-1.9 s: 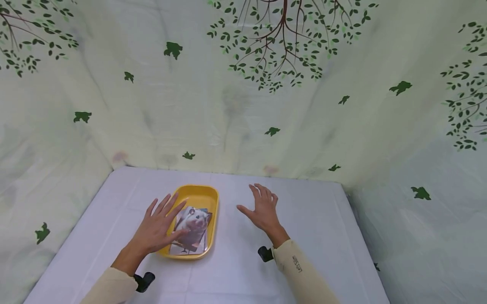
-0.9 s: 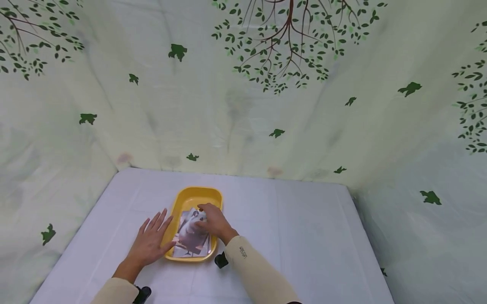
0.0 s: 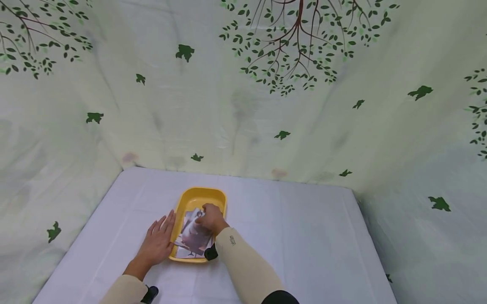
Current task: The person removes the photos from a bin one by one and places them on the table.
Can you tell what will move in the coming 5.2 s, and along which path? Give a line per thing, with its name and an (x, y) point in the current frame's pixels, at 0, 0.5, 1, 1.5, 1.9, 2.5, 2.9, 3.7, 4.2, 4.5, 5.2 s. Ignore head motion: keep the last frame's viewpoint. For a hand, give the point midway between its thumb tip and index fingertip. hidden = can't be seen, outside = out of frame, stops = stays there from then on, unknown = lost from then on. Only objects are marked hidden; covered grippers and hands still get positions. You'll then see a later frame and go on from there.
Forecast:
white hamster photo: (196, 232) (194, 236) (193, 236) (193, 238) (192, 239) (197, 233) (201, 225) (238, 199) (251, 217) (248, 221) (246, 219)
right hand: (192, 214) (190, 217) (186, 215) (184, 222) (181, 223) (187, 215) (195, 207) (236, 180) (246, 199) (242, 204) (240, 198)

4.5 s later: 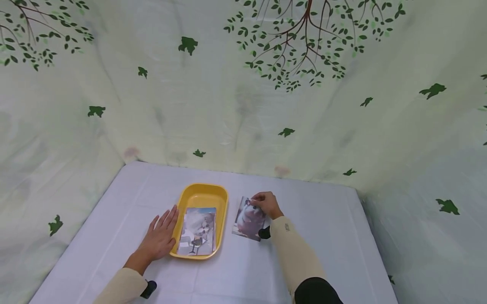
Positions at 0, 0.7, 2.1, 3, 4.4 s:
right hand: (244, 201) (242, 195) (189, 215) (188, 215) (194, 202)

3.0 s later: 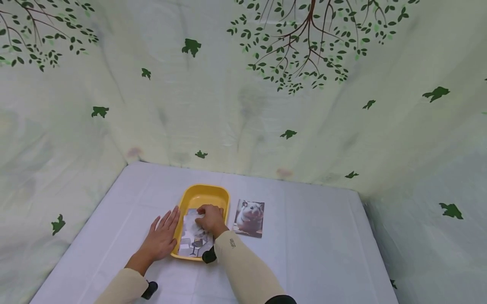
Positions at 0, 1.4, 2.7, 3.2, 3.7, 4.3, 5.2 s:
cartoon character on chair photo: (196, 233) (201, 224) (283, 221) (278, 223) stops
right hand: (189, 216) (196, 203) (276, 202) (272, 206) (270, 200) (229, 199) (186, 215)

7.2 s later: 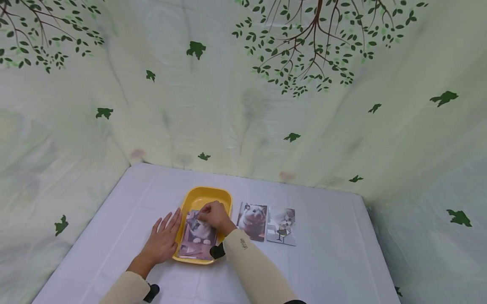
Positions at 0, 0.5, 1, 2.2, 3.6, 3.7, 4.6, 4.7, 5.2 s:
gray and white cat at desk photo: (198, 235) (209, 215) (240, 198) (317, 224) (312, 230) stops
right hand: (192, 216) (207, 196) (239, 179) (311, 205) (289, 202) (281, 201) (208, 208) (205, 209) (195, 209)

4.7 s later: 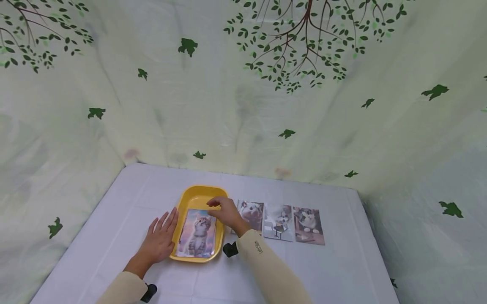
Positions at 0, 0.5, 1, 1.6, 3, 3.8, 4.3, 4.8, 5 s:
tabby kitten with pastel sky photo: (196, 233) (196, 233) (196, 234) (196, 234) (195, 235) (194, 231) (207, 213) (249, 204) (270, 207)
right hand: (201, 208) (191, 208) (191, 212) (191, 213) (187, 213) (187, 211) (207, 194) (249, 185) (271, 187)

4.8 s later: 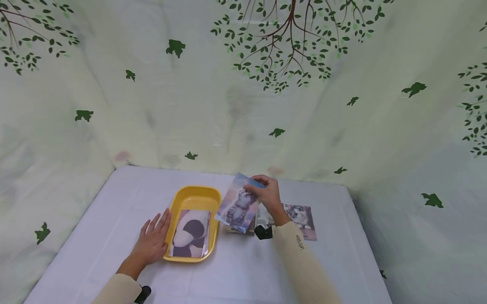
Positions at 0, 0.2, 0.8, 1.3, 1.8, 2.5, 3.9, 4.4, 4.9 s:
tabby kitten with pastel sky photo: (240, 203) (261, 205) (320, 215) (340, 228) (332, 225) stops
right hand: (240, 183) (262, 185) (318, 196) (335, 207) (325, 207) (325, 202) (216, 201) (190, 206) (184, 208)

